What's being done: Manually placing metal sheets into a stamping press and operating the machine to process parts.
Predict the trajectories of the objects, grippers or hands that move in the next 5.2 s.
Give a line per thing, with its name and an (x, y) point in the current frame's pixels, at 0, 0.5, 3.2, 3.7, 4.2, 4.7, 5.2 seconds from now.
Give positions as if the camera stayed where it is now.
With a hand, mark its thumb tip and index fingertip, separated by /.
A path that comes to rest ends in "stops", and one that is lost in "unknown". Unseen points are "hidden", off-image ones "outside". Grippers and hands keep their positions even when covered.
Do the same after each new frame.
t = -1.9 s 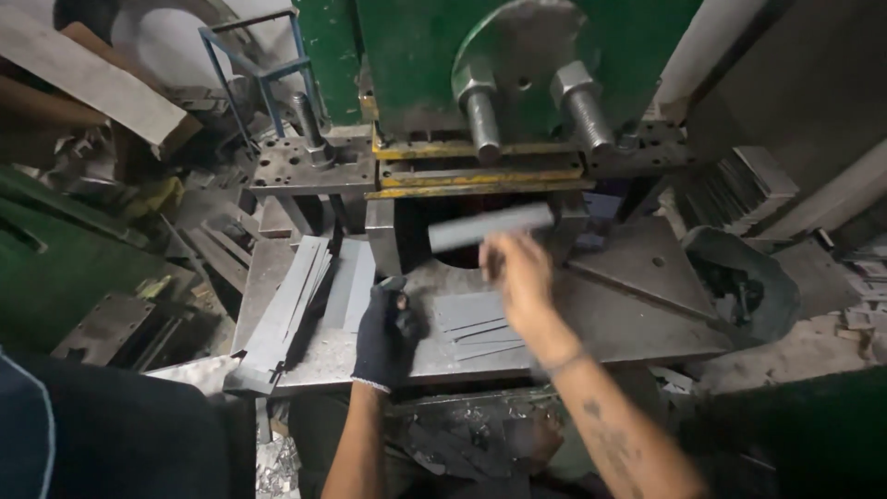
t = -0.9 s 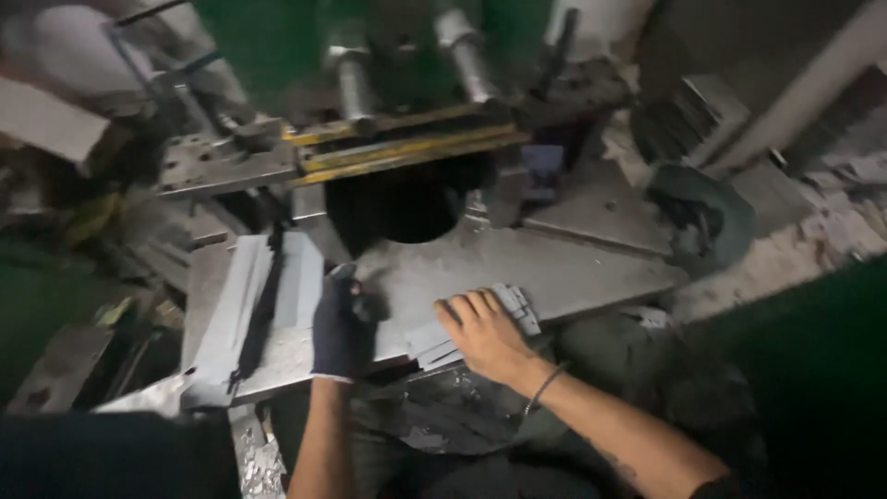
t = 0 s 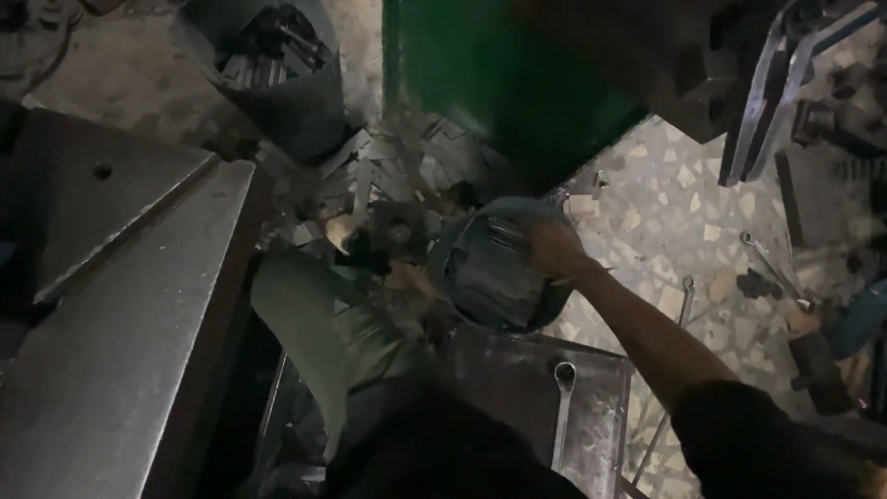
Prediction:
right hand: (529, 244)/(527, 228) (387, 244)/(392, 235) unknown

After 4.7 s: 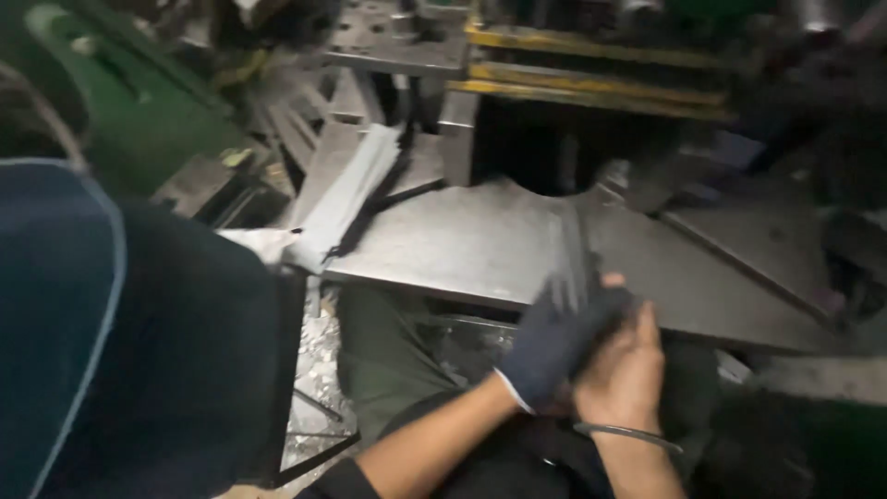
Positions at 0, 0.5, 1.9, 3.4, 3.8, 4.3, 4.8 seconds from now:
bundle of grey metal blanks: (575, 284) (497, 251) (469, 222) (449, 214) (467, 220) (452, 218) (454, 218)
grey metal strip: hidden hidden (601, 64) (574, 219) (569, 232) stops
grey metal strip: hidden hidden hidden (478, 217) (504, 239) (600, 70) (593, 63)
left hand: (609, 304)/(609, 279) (515, 265)/(526, 265) (496, 215)/(467, 221) (489, 217)/(461, 222) (521, 247)/(490, 236) (479, 210)/(475, 219) (467, 212)/(483, 215)
right hand: (643, 306)/(614, 297) (621, 316)/(595, 309) (611, 77)/(619, 82) (574, 227)/(579, 231) (516, 240)/(515, 236) (609, 91)/(607, 86) (618, 82)/(615, 83)

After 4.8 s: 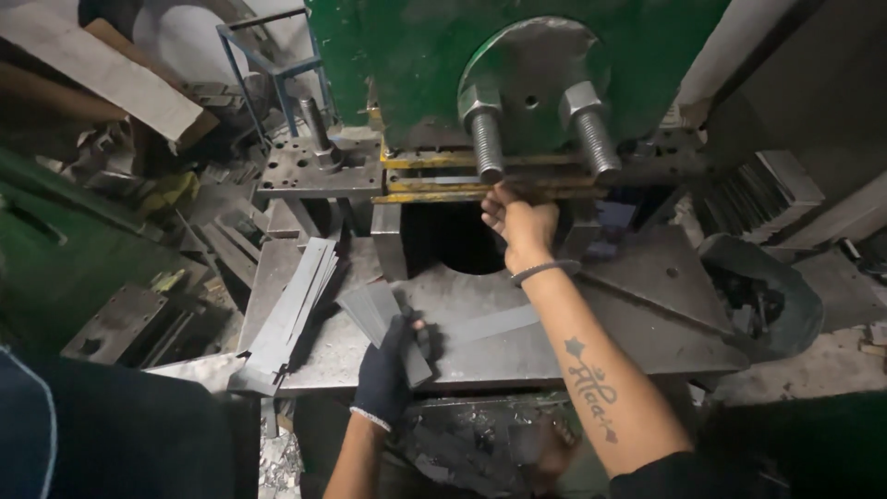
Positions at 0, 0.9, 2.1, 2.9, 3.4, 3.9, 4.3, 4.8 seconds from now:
grey metal strip: (478, 179) hidden hidden (493, 328) (493, 328) (493, 328) (493, 328) hidden
grey metal strip: hidden hidden (445, 318) (482, 184) (482, 183) (480, 184) (491, 244) (505, 315)
left hand: (397, 323)/(414, 320) (407, 338)/(409, 315) (433, 340)/(409, 335) (420, 335)/(402, 330) (420, 329)/(403, 329) (409, 338)/(415, 325) stops
right hand: (502, 189)/(501, 190) (505, 190)/(508, 181) (455, 314)/(455, 306) (507, 193)/(502, 187) (500, 189)/(503, 192) (499, 188)/(498, 191) (503, 183)/(506, 182) (503, 320)/(498, 324)

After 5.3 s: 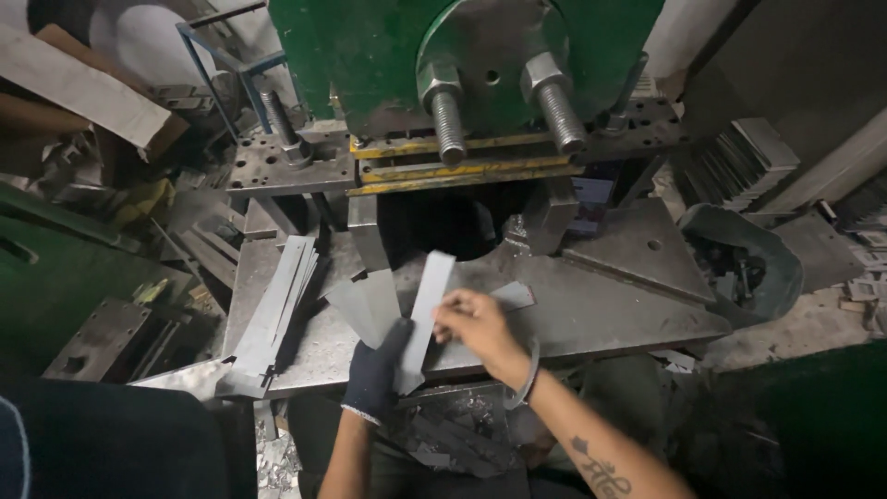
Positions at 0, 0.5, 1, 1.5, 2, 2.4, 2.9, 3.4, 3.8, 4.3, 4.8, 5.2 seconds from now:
grey metal strip: (425, 316) (453, 167) (453, 167) (456, 167) (458, 167) (479, 300) (477, 302) (474, 305) (474, 305) (474, 305) (474, 305) hidden
grey metal strip: hidden hidden hidden hidden hidden (399, 314) (437, 278) (445, 165) (453, 166) (456, 164) (458, 162) (479, 299)
left hand: (402, 328)/(406, 333) (385, 318)/(401, 316) (381, 319)/(405, 318) (388, 329)/(404, 303) (391, 330)/(400, 303) (399, 325)/(393, 322) (414, 324)/(396, 322) (405, 319)/(391, 319) (404, 322)/(396, 320) (396, 326)/(399, 318) (404, 317)/(387, 319) (410, 326)/(390, 319)
right hand: (438, 313)/(436, 308) (473, 177)/(472, 172) (480, 173)/(479, 171) (484, 176)/(484, 172) (485, 176)/(483, 175) (491, 304)/(488, 306) (443, 279)/(445, 272) (467, 172)/(465, 170) (477, 175)/(480, 174) (477, 176)/(477, 173) (480, 170)/(490, 168) (486, 306)/(489, 306)

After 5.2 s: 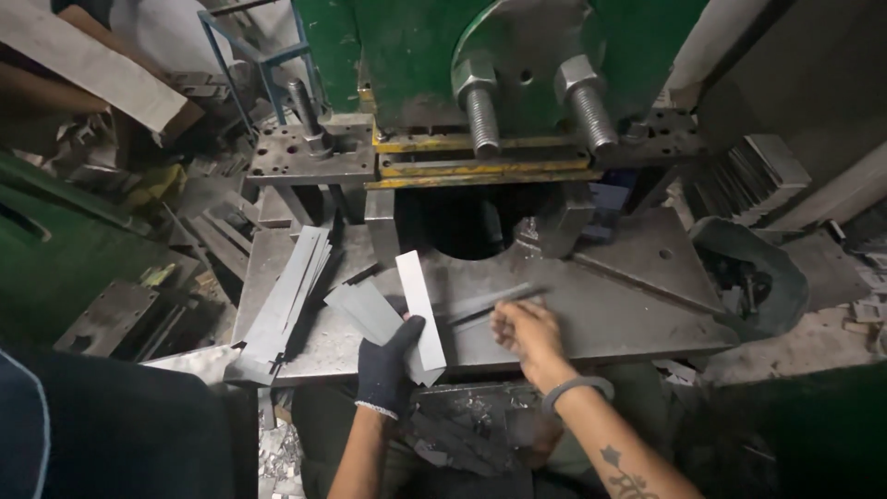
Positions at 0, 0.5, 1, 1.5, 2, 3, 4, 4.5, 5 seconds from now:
grey metal strip: (420, 310) (452, 282) (469, 163) (474, 165) (481, 212) (496, 301) stops
grey metal strip: hidden hidden hidden hidden hidden (426, 315) (476, 161) (476, 163) hidden
left hand: (421, 320)/(401, 312) (430, 317)/(411, 309) (427, 306)/(410, 300) (424, 310)/(412, 304) (404, 327)/(406, 301) (426, 322)/(402, 318) (428, 306)/(408, 309) (432, 306)/(415, 308) (427, 287)/(418, 301)
right hand: (497, 305)/(501, 306) (461, 285)/(463, 278) (493, 174)/(492, 167) (495, 175)/(501, 175) (499, 178)/(501, 174) (487, 301)/(490, 304) (520, 176)/(511, 167) (499, 177)/(502, 173) (508, 175)/(520, 167)

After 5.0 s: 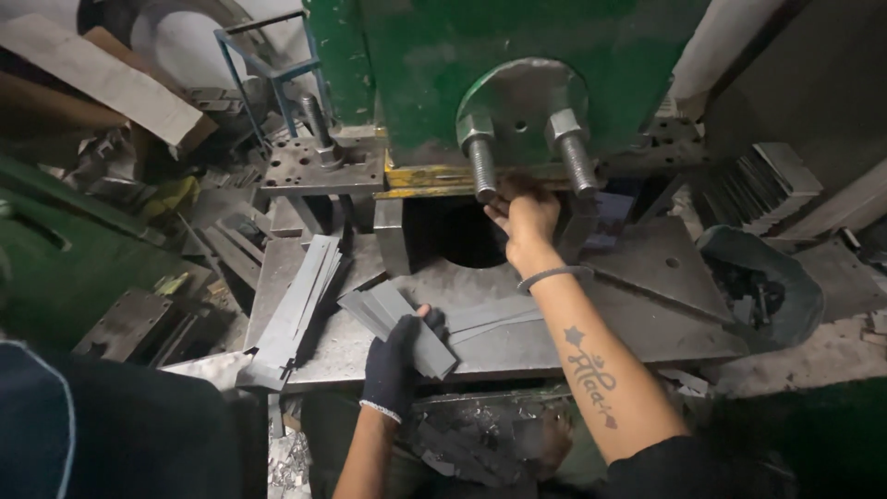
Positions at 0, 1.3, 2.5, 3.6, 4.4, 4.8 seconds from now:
grey metal strip: hidden (487, 223) (482, 178) (502, 310) (492, 316) (492, 316)
grey metal strip: hidden hidden hidden (426, 339) (479, 177) (480, 177)
left hand: (431, 298)/(423, 311) (404, 309)/(410, 309) (407, 319)/(420, 319) (417, 334)/(419, 335) (392, 312)/(409, 311) (400, 319)/(411, 313)
right hand: (511, 188)/(523, 180) (504, 228)/(513, 229) (506, 192)/(508, 186) (505, 320)/(500, 328) (499, 189)/(512, 186) (506, 186)/(509, 184)

